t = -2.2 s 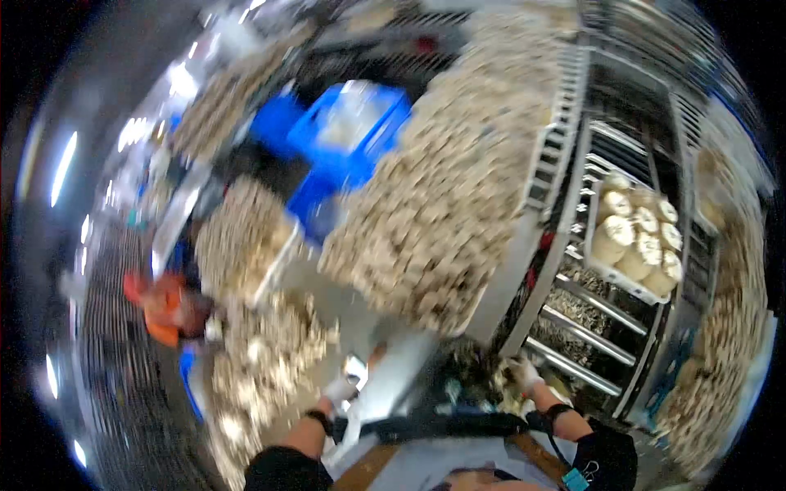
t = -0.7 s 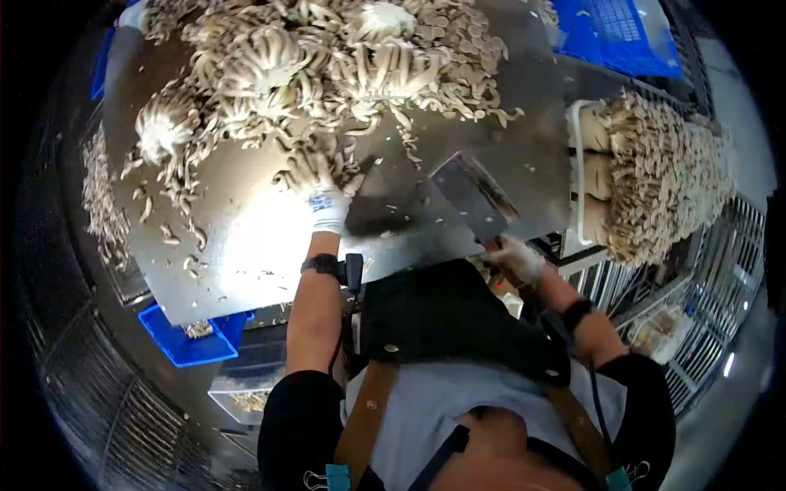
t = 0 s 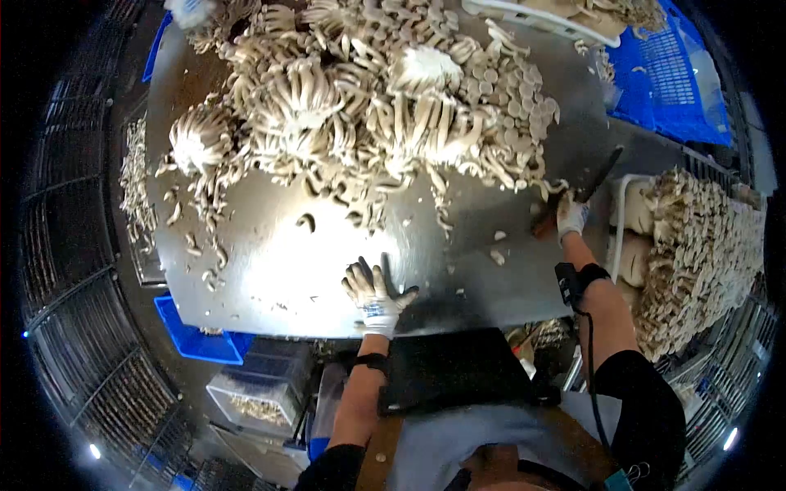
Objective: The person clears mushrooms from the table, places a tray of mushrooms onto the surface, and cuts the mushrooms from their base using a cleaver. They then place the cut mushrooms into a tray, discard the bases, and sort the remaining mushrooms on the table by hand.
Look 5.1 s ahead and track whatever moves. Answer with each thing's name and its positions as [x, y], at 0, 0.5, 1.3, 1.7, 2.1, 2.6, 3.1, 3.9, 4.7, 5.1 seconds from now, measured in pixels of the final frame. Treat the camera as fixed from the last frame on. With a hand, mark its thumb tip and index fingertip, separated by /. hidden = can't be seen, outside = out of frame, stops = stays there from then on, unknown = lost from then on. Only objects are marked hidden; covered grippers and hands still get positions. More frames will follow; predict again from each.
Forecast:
cleaver with wooden handle: [585, 193] [427, 130] [509, 214] [385, 221] [499, 257] [404, 201] [455, 256] [723, 326] [369, 237] [368, 248]
handful of loose mushroom pieces: hidden [414, 189] [414, 189] [371, 217] [375, 221] [385, 218] [394, 204] hidden hidden hidden
left hand: [414, 288]/[377, 258] [351, 171]/[334, 127] [292, 194]/[270, 181] [363, 215]/[340, 182] [387, 317]/[363, 284] [405, 246]/[374, 192] [453, 229]/[430, 189] [587, 266]/[587, 204] [363, 220]/[328, 181] [373, 227]/[349, 199]
right hand: [562, 197]/[571, 190] [429, 105]/[448, 83] [505, 220]/[504, 209] [401, 230]/[412, 220] [504, 289]/[526, 266] [433, 211]/[443, 191] [441, 264]/[442, 224] [707, 333]/[711, 314] [382, 254]/[393, 239] [372, 266]/[377, 244]

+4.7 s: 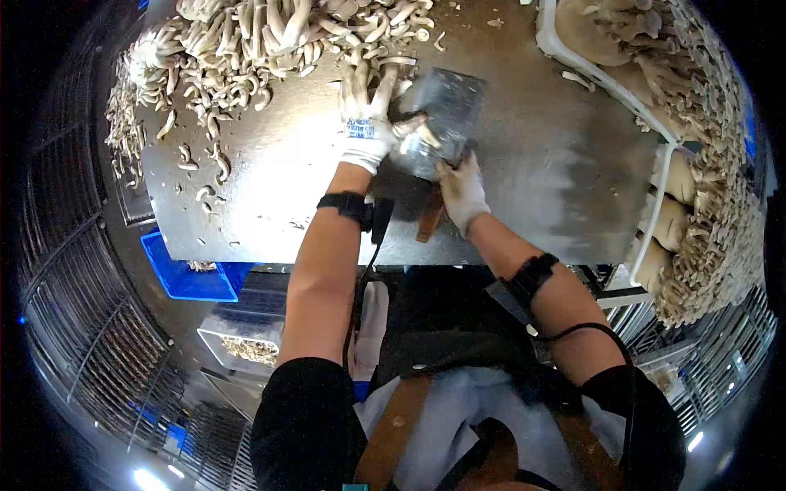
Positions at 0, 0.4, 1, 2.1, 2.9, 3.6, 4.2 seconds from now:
cleaver with wooden handle: [443, 133] [440, 144] hidden [535, 150] [357, 122] [447, 85] hidden
small bunch of mushroom scraps: [399, 108] [416, 107] hidden hidden hidden hidden hidden
mushroom cluster with base: hidden hidden hidden [388, 150] [379, 156] [402, 162] [422, 142]
left hand: [424, 117]/[388, 65] [445, 124]/[420, 85] unknown
right hand: [439, 163]/[449, 149] [428, 175]/[431, 152] unknown

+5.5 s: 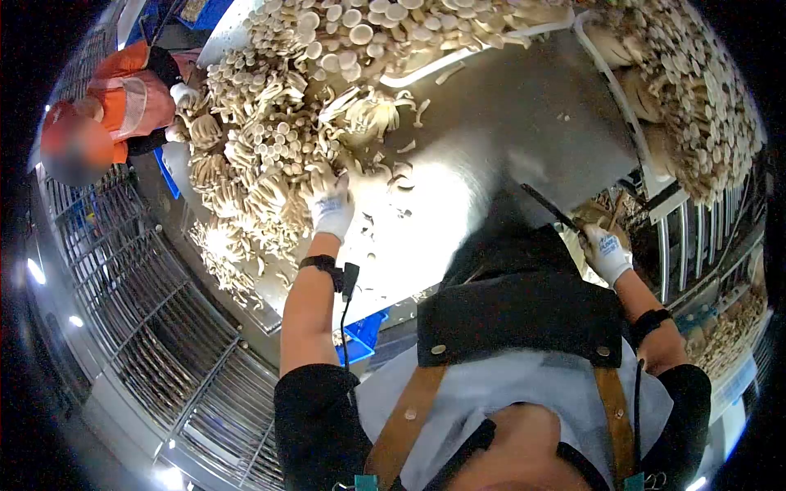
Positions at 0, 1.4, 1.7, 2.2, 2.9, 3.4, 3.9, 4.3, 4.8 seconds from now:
cleaver with wooden handle: [553, 211] [453, 162] [534, 138] [528, 102] stops
left hand: [348, 192]/[343, 169] [400, 165]/[375, 138] [438, 143]/[427, 120] [473, 169]/[457, 149] [366, 235]/[372, 213] [466, 282]/[476, 257] [451, 215]/[466, 214] [377, 283]/[388, 273] [396, 286]/[399, 278]
right hand: [582, 236]/[584, 229] [504, 180]/[491, 164] [562, 169]/[561, 151] [474, 157]/[474, 139] [396, 166]/[395, 144] [476, 250]/[462, 234] [615, 362]/[603, 364] [550, 221]/[555, 204] [434, 207]/[404, 176]

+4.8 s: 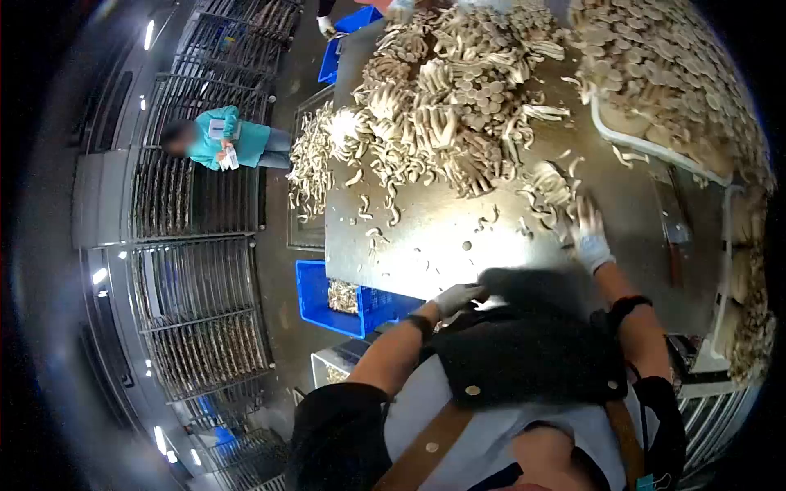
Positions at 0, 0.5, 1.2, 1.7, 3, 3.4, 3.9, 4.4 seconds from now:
large mushroom cluster: hidden [443, 123] [443, 123] [443, 123] [423, 120] [395, 162] [442, 193] [421, 219]
left hand: [481, 291]/[486, 288] [391, 260]/[371, 232] [411, 182]/[417, 169] [393, 185]/[398, 171] [378, 88]/[367, 87] [372, 188]/[357, 152] [402, 233]/[410, 218] [402, 238]/[399, 211]
right hand: [564, 249]/[563, 203] [550, 174]/[552, 161] [438, 181]/[452, 163] [426, 174]/[430, 160] [400, 112]/[409, 109] [400, 167]/[418, 150] [470, 200]/[468, 193] [409, 223]/[413, 212]

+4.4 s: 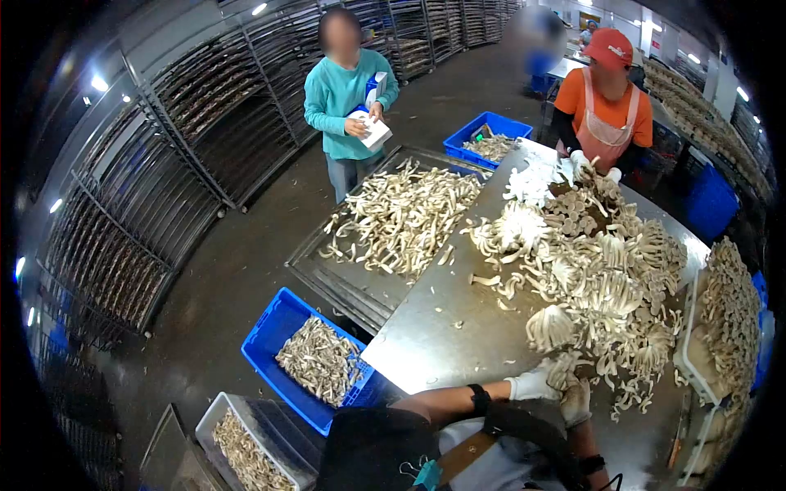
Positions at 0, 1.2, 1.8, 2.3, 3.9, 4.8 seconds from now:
large mushroom cluster: [565, 372] [570, 375] [605, 362] [548, 361] [551, 393] [554, 394]
left hand: [556, 385]/[566, 356] [557, 377]/[565, 371] [547, 360]/[545, 339] [550, 344]/[552, 331] [551, 380]/[561, 369] [557, 355]/[561, 362]
right hand: [575, 375]/[571, 363] [571, 380]/[572, 362] [587, 365]/[608, 351] [556, 376]/[557, 360] [583, 354]/[583, 348] [569, 361]/[569, 351]

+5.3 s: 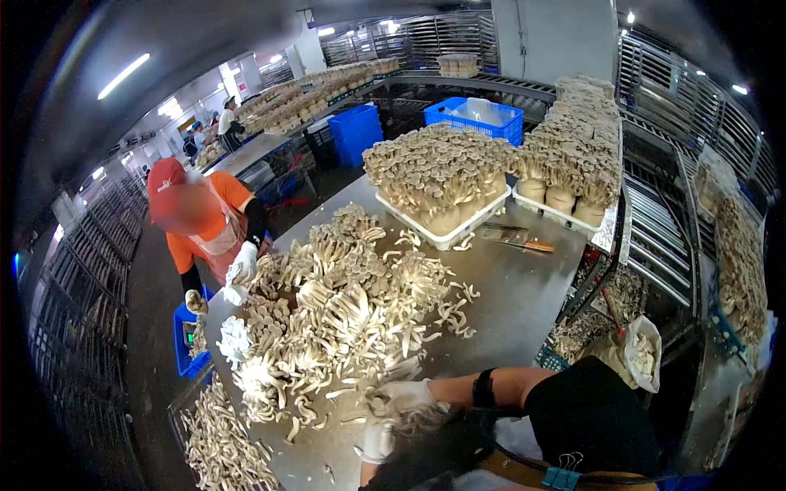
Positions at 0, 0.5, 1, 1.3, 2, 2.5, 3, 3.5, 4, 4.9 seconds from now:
large mushroom cluster: [411, 417] [410, 407] [420, 409] [420, 409] [420, 409] [420, 409] [420, 409] [421, 402] [390, 374] [372, 394]
spare pair of white gloves: hidden [345, 338] [365, 366] [365, 351] [413, 324] hidden hidden hidden hidden hidden
left hand: [383, 419]/[390, 410] [377, 398]/[367, 389] [342, 414]/[347, 409] [348, 419]/[323, 409] [434, 477]/[429, 457] outside/[413, 484] outside [394, 452]/[392, 443] [393, 379]/[398, 371] [370, 404]/[373, 396]
right hand: [381, 407]/[369, 394] [369, 379]/[360, 371] [352, 369]/[357, 337] [372, 330]/[364, 318] [421, 295]/[412, 287] outside outside [415, 403]/[407, 381] [396, 381]/[393, 354] [364, 396]/[366, 369]

